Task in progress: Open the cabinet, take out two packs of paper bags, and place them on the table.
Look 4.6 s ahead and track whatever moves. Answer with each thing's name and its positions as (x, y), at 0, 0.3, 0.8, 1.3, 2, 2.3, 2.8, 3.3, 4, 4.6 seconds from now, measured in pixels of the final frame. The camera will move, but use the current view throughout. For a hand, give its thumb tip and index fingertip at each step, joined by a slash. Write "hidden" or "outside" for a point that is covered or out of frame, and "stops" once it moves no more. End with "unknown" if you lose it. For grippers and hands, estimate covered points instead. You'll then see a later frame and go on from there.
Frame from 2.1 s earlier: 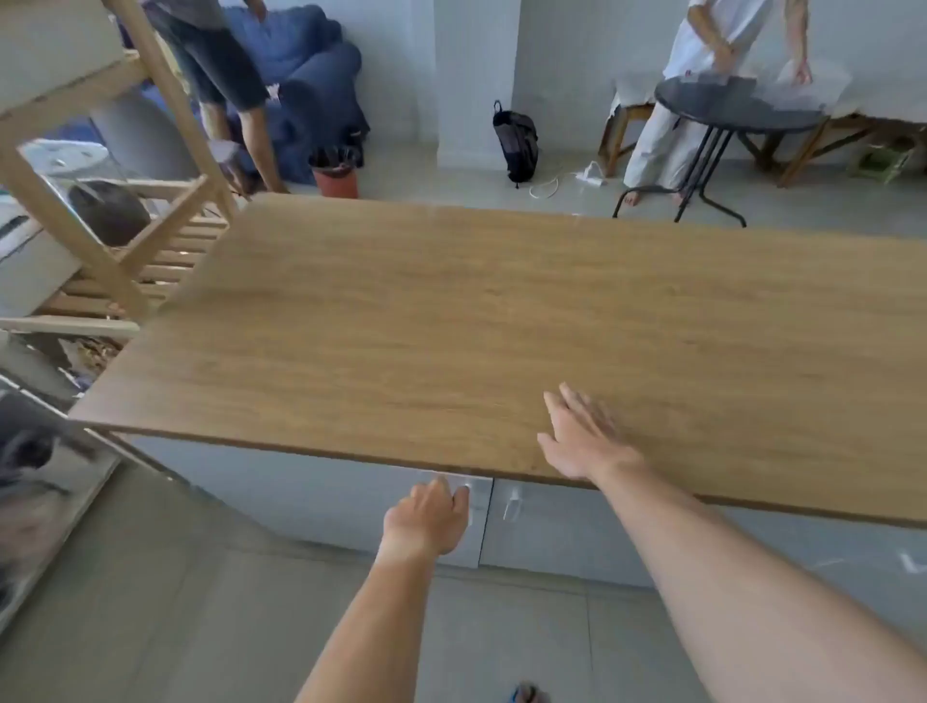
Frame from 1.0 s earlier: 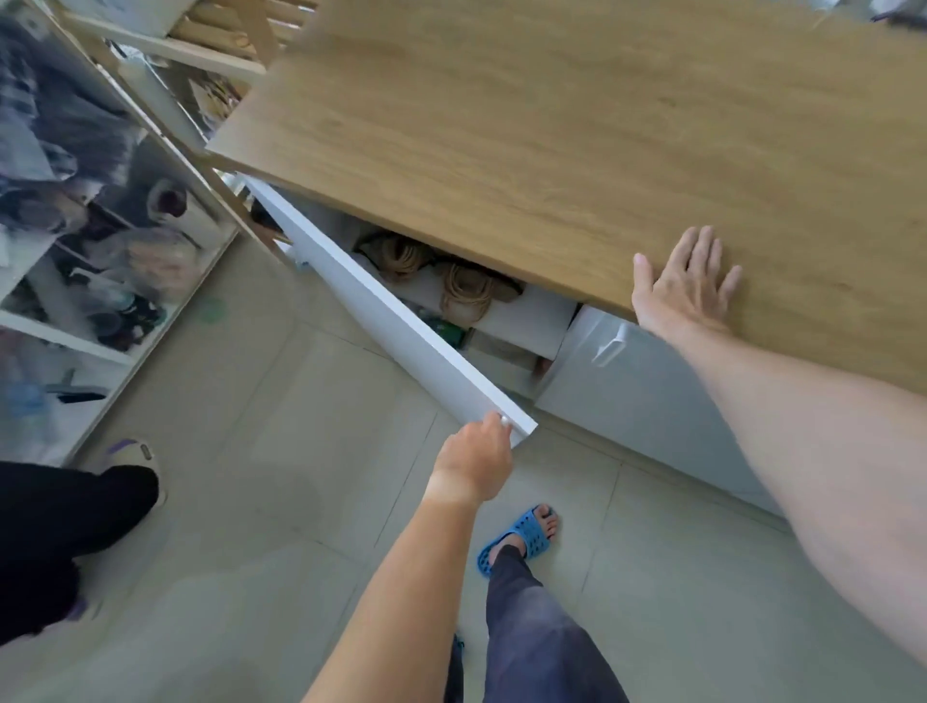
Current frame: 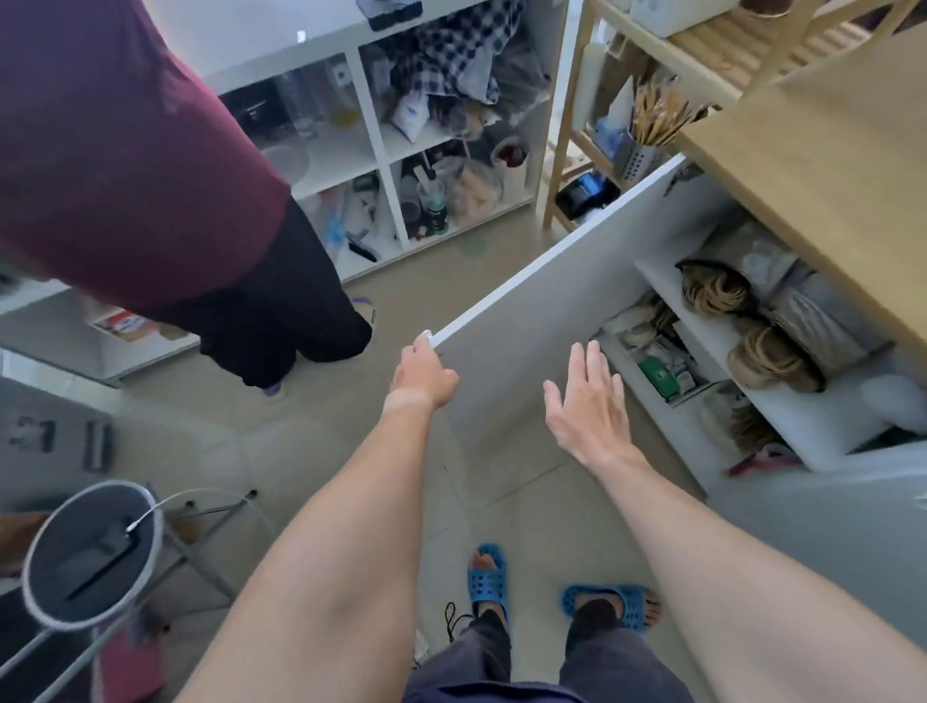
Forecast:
white cabinet door: (543, 312) (540, 307) (495, 292) stops
plastic pack of small plain paper bags: (731, 272) (731, 272) (731, 272) (731, 272) (697, 280) (671, 308) (675, 303) (780, 143) outside outside
left hand: (440, 374)/(428, 337) (428, 354)/(422, 326) (579, 318)/(584, 310) (678, 260)/(669, 255) (692, 251)/(663, 274) (672, 272)/(632, 305) (673, 270)/(642, 282) (745, 120)/(722, 143) (905, 132)/(869, 135) outside/(884, 122)
right hand: (553, 380)/(583, 344) (637, 373)/(676, 344) (709, 346)/(746, 337) (763, 273)/(772, 286) (703, 278)/(698, 311) (686, 305)/(698, 346) (699, 306)/(681, 339) (817, 154)/(812, 191) outside outside

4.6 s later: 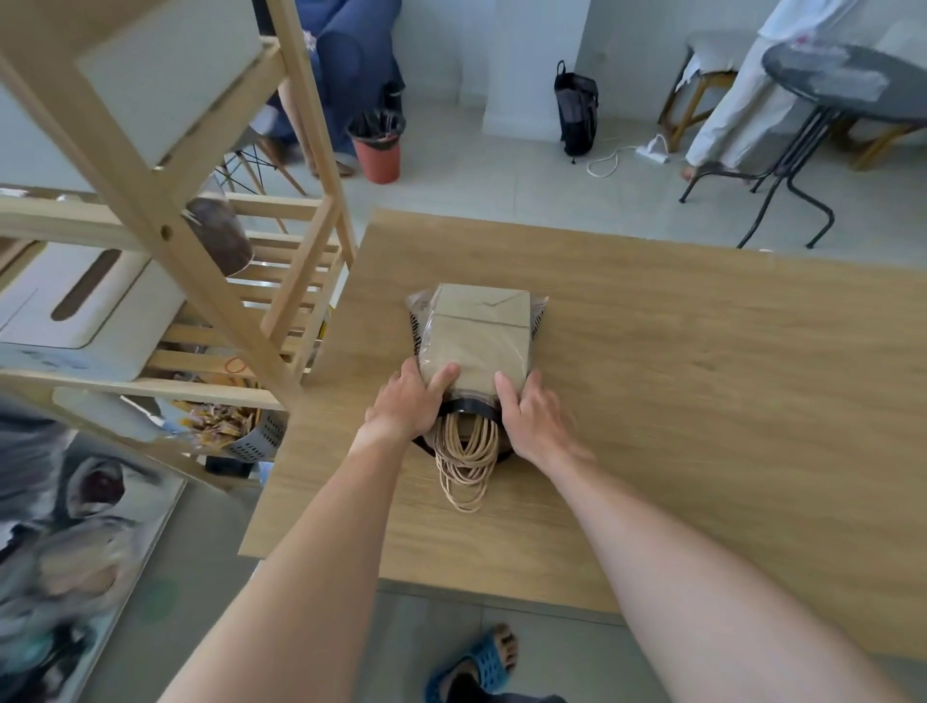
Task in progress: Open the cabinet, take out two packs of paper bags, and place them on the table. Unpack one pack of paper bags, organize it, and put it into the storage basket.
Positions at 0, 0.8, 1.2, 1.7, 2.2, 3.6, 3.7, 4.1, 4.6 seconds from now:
plastic pack of larger paper bags with striped end: (519, 529) (519, 529) (519, 529) (524, 505) (516, 551) outside (680, 639) (674, 470) (654, 396)
left hand: (456, 360)/(421, 369) (410, 652)/(412, 633) (450, 666)/(440, 650) (472, 517)/(464, 515) (473, 547)/(457, 551) outside/(530, 701) (570, 653)/(552, 590) (606, 463)/(583, 471) (585, 413)/(581, 404)
right hand: (500, 374)/(519, 387) (560, 689)/(587, 632) (557, 680)/(576, 644) (564, 518)/(582, 520) (527, 586)/(554, 583) outside outside/(745, 689) (736, 517)/(735, 534) (696, 437)/(725, 473)

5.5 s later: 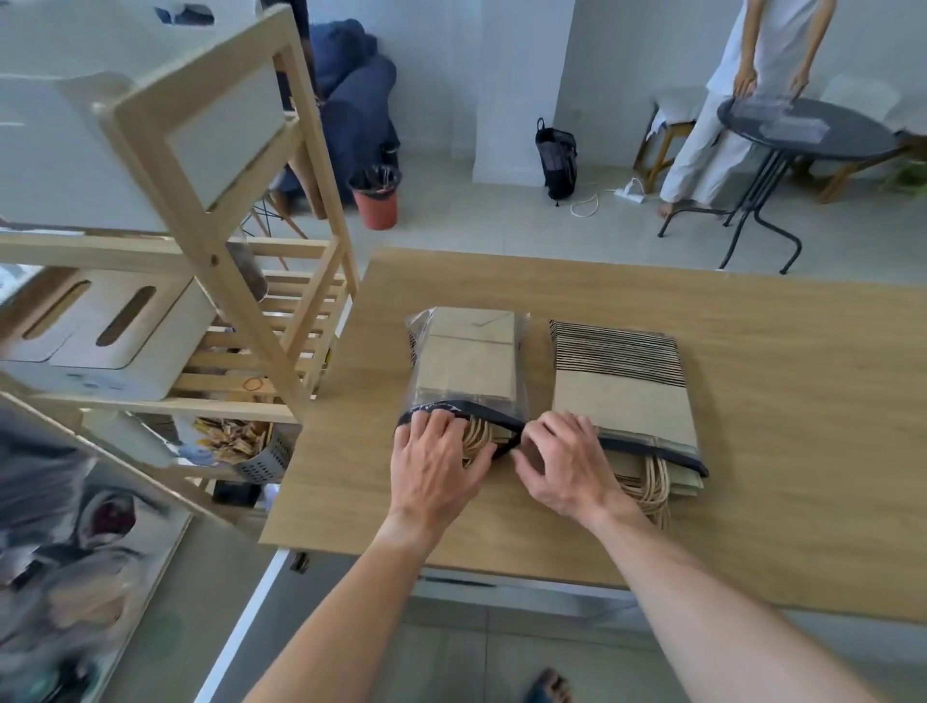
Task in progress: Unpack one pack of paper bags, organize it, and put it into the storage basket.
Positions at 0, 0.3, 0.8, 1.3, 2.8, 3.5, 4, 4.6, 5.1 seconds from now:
plastic pack of small plain paper bags: (466, 377) (466, 374) (466, 378) (465, 381) (462, 381) (475, 391) (469, 397) (458, 395) (458, 395)
stack of small brown paper bags: hidden hidden hidden hidden (456, 438) (488, 473) (526, 568) (606, 568) (541, 537)
left hand: (488, 447)/(461, 438) (463, 442)/(458, 447) (459, 446)/(454, 453) (477, 471)/(452, 474) (419, 430)/(420, 410) (444, 437)/(435, 437) (450, 519)/(435, 504) (624, 592)/(599, 572) (556, 540)/(528, 525)
right hand: (516, 449)/(530, 447) (506, 436)/(512, 432) (502, 437)/(493, 451) (498, 432)/(492, 449) (451, 430)/(473, 429) (485, 509)/(510, 508) (547, 648)/(571, 595) (615, 635)/(636, 657) (530, 603)/(540, 556)

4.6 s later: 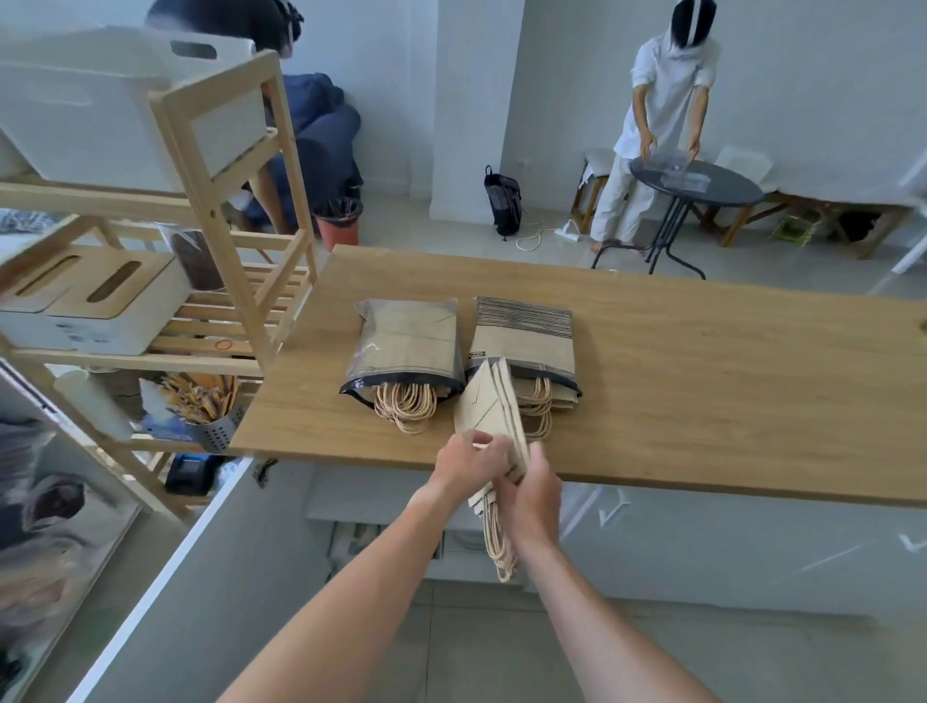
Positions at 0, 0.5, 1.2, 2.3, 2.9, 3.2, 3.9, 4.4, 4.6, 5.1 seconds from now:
stack of small brown paper bags: (491, 423) (449, 411) (452, 408) (442, 407) (460, 401) stops
left hand: (503, 436)/(492, 440) (457, 405)/(442, 410) (451, 410)/(444, 416) (411, 425)/(430, 398) (457, 403)/(461, 398) (458, 389)/(468, 396) (445, 401)/(445, 391) (460, 405)/(446, 392) (458, 405)/(451, 390) (433, 407)/(451, 384)
right hand: (495, 464)/(506, 470) (439, 454)/(450, 428) (439, 393)/(449, 397) (453, 390)/(458, 396) (465, 395)/(461, 402) (469, 394)/(466, 401) (454, 396)/(447, 401) (454, 396)/(449, 400) (454, 396)/(448, 401) (461, 397)/(456, 399)

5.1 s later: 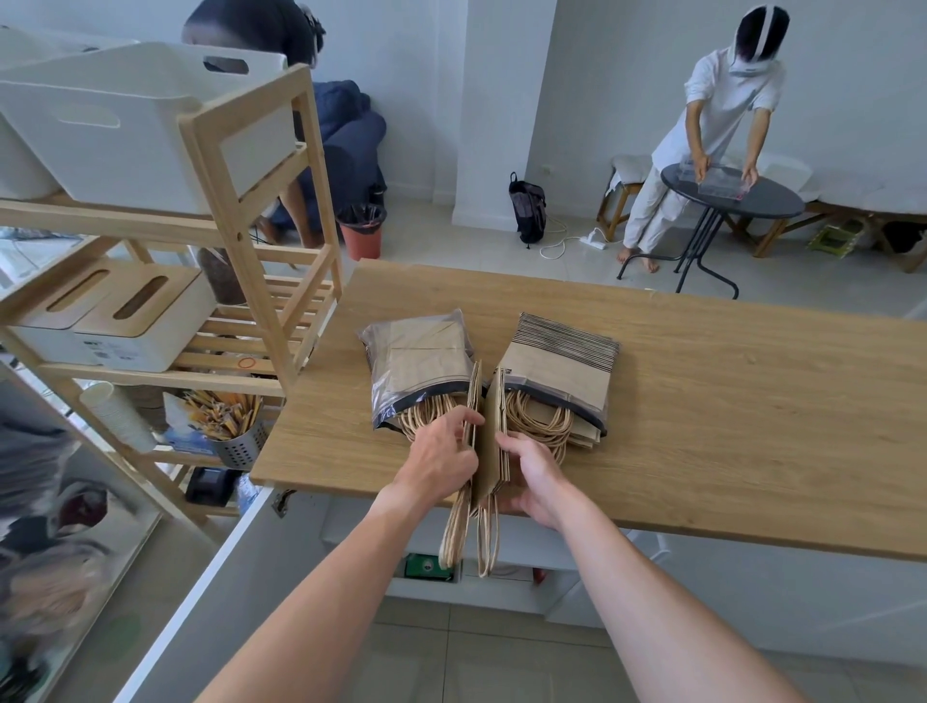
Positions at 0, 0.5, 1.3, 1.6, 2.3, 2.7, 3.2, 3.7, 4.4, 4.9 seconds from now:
stack of small brown paper bags: (485, 438) (487, 437) (475, 445) (483, 457) (481, 426) (487, 412) (498, 440) (501, 459) (514, 413) (463, 258)
left hand: (463, 448)/(482, 423) (483, 448)/(484, 423) (477, 461)/(463, 458) (453, 432)/(445, 458) (435, 450)/(442, 417) (423, 431)/(438, 423) (433, 436)/(449, 430) (432, 463)/(453, 442) (442, 425)/(459, 393) (399, 248)/(416, 240)
right hand: (493, 436)/(486, 437) (498, 436)/(487, 438) (490, 452)/(463, 411) (508, 437)/(490, 437) (493, 435)/(505, 414) (506, 420)/(540, 386) (521, 435)/(531, 420) (524, 457)/(529, 466) (569, 413)/(543, 424) (499, 279)/(494, 252)

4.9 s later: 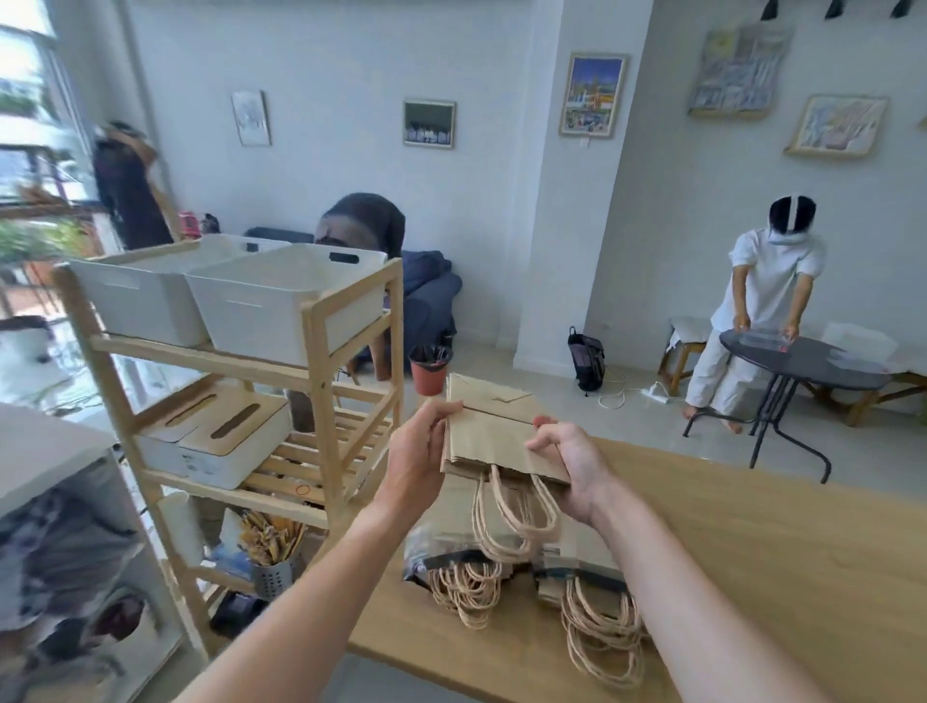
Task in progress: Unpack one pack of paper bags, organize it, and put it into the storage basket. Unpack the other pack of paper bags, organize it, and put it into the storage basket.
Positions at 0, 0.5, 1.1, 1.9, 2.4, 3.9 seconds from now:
stack of small brown paper bags: (495, 431) (342, 249) (183, 215) (189, 279) (196, 280) hidden
left hand: (444, 417)/(458, 410) (304, 262)/(314, 288) (142, 228)/(148, 236) (170, 313)/(155, 310) (171, 245)/(162, 258) (620, 596)/(613, 595)
right hand: (527, 451)/(526, 425) (358, 263)/(372, 246) (203, 229)/(207, 228) (197, 271)/(220, 288) (229, 212)/(236, 213) (689, 632)/(706, 619)

